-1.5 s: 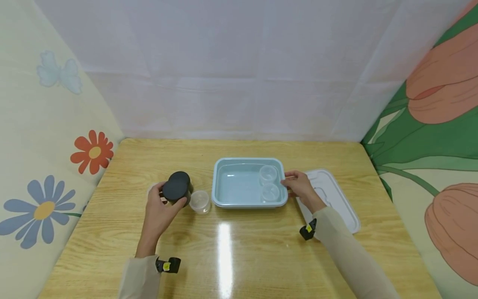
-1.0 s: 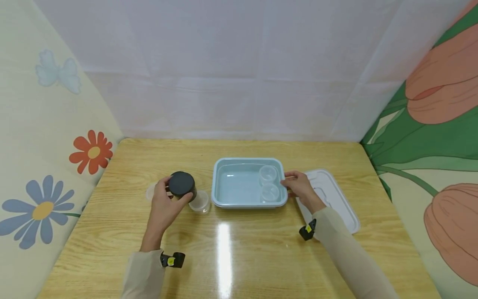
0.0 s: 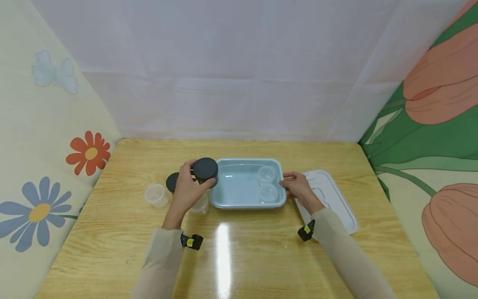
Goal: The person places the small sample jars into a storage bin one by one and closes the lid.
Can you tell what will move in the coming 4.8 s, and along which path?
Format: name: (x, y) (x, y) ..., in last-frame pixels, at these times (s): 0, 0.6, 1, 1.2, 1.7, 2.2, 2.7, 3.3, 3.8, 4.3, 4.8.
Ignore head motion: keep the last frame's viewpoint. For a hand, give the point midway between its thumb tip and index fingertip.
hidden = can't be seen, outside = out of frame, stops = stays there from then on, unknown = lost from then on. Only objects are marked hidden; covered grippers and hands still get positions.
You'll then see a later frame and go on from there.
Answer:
black lidded jar: (205, 171) (223, 168) (235, 170) (239, 171) (244, 174) (247, 174) stops
left hand: (197, 170) (216, 167) (227, 168) (231, 170) (236, 174) (239, 174) (240, 173) (238, 173) (233, 170) (227, 169) (216, 167)

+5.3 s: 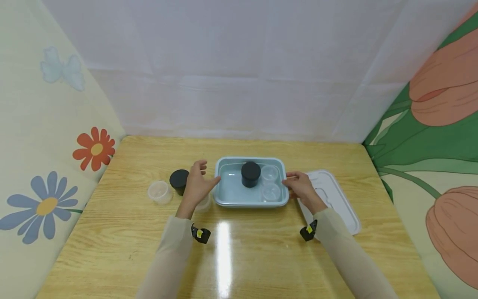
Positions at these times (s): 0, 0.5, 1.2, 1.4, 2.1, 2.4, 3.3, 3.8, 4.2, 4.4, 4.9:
clear plastic sample cup: (203, 202) (203, 202) (203, 202) (201, 199) (201, 200) (201, 199) (202, 200) (201, 198) (200, 193) (201, 190) (207, 180)
left hand: (205, 169) (194, 181) (193, 194) (193, 195) (193, 198) (193, 198) (195, 198) (194, 197) (193, 191) (194, 188) (200, 178)

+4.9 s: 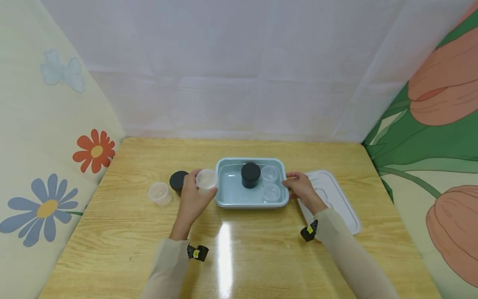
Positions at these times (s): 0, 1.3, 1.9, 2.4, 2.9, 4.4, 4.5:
clear plastic sample cup: (207, 181) (244, 185) (249, 190) (251, 191) stops
left hand: (200, 180) (235, 184) (241, 190) (244, 192) (245, 192) (218, 176) (216, 176)

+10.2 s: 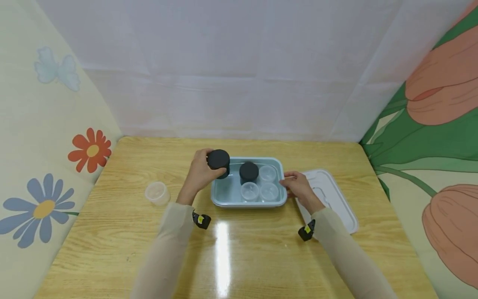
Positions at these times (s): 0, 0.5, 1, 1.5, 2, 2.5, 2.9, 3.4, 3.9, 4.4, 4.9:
black lidded jar: (219, 163) (227, 165) (227, 168) (229, 169) (229, 172) stops
left hand: (210, 160) (220, 162) (220, 165) (221, 167) (221, 170) (222, 170) (220, 169) (210, 170) (193, 171) (171, 176) (151, 185)

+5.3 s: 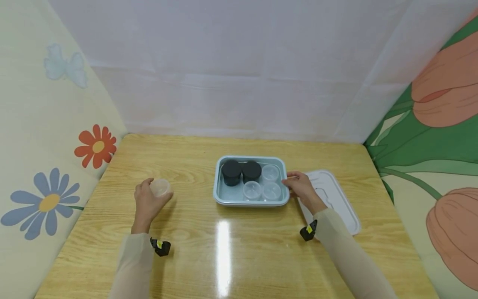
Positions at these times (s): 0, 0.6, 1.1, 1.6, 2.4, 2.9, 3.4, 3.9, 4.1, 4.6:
clear plastic sample cup: (160, 189) (160, 190) (169, 186) (185, 177) (208, 172) (226, 179) (230, 185) (232, 186) stops
left hand: (153, 185) (152, 186) (162, 184) (179, 174) (203, 168) (220, 177) (224, 183) stops

